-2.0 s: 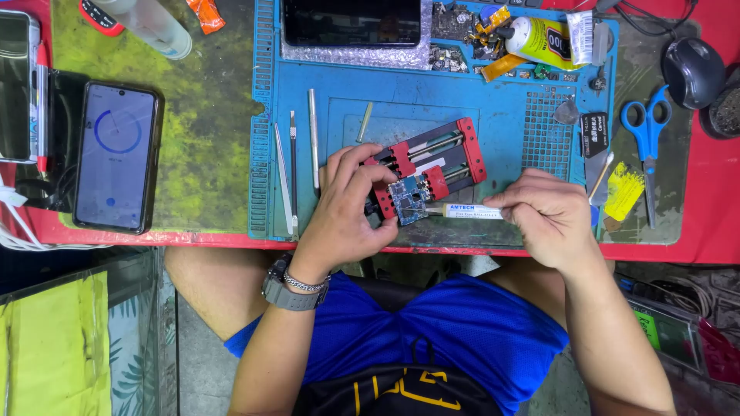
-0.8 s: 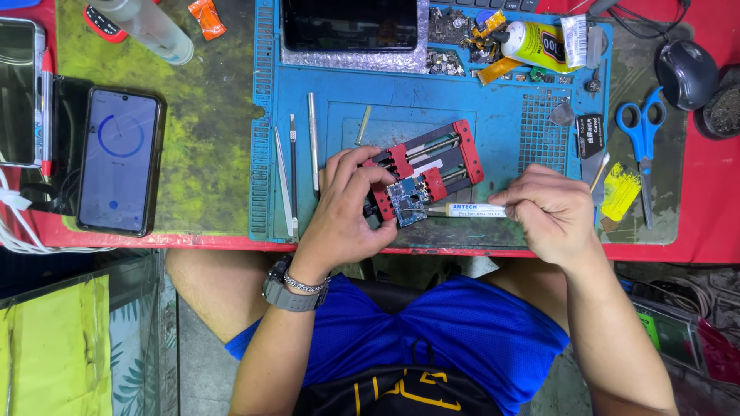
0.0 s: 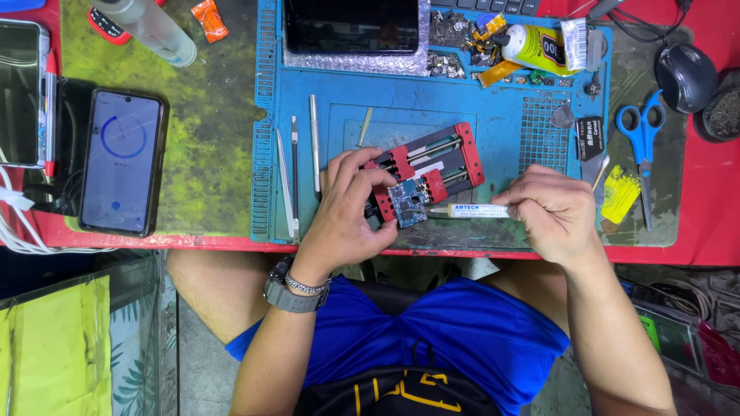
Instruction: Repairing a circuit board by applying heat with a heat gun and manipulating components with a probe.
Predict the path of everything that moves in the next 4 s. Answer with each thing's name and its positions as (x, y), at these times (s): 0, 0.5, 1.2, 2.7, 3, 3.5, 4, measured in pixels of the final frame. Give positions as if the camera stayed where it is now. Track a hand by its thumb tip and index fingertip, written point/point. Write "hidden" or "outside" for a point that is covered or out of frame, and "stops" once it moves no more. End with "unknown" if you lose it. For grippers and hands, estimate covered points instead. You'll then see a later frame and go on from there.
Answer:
white flux syringe with needle: (476, 211) (476, 211) (480, 211) hidden (527, 260) (504, 249) (504, 250)
red and black clamp holder with circuit board: (422, 173) (423, 173) (425, 174) (626, 349) (459, 200) (417, 184) (418, 184)
left hand: (389, 223)/(394, 185) (388, 224)/(393, 187) (389, 224)/(394, 187) (574, 365)/(585, 334) (460, 254)/(429, 224) (425, 243)/(380, 217) (425, 245)/(380, 218)

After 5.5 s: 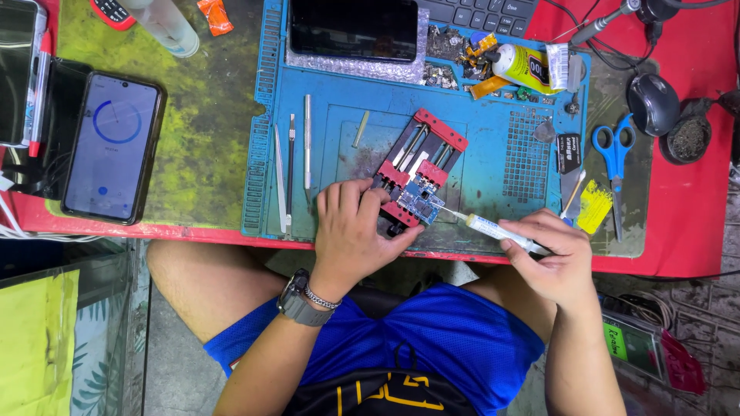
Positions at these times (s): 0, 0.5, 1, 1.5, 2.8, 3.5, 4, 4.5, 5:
white flux syringe with needle: (497, 232) (494, 234) (493, 235) (496, 236) (498, 237) (487, 240) (482, 241) (477, 242) (475, 241)
right hand: (502, 239)/(501, 226) (502, 238)/(498, 226) (502, 240)/(497, 228) (504, 243)/(500, 230) (511, 241)/(503, 235) (492, 247)/(487, 235) (489, 249)/(485, 234) (483, 249)/(480, 236) (481, 249)/(478, 239)

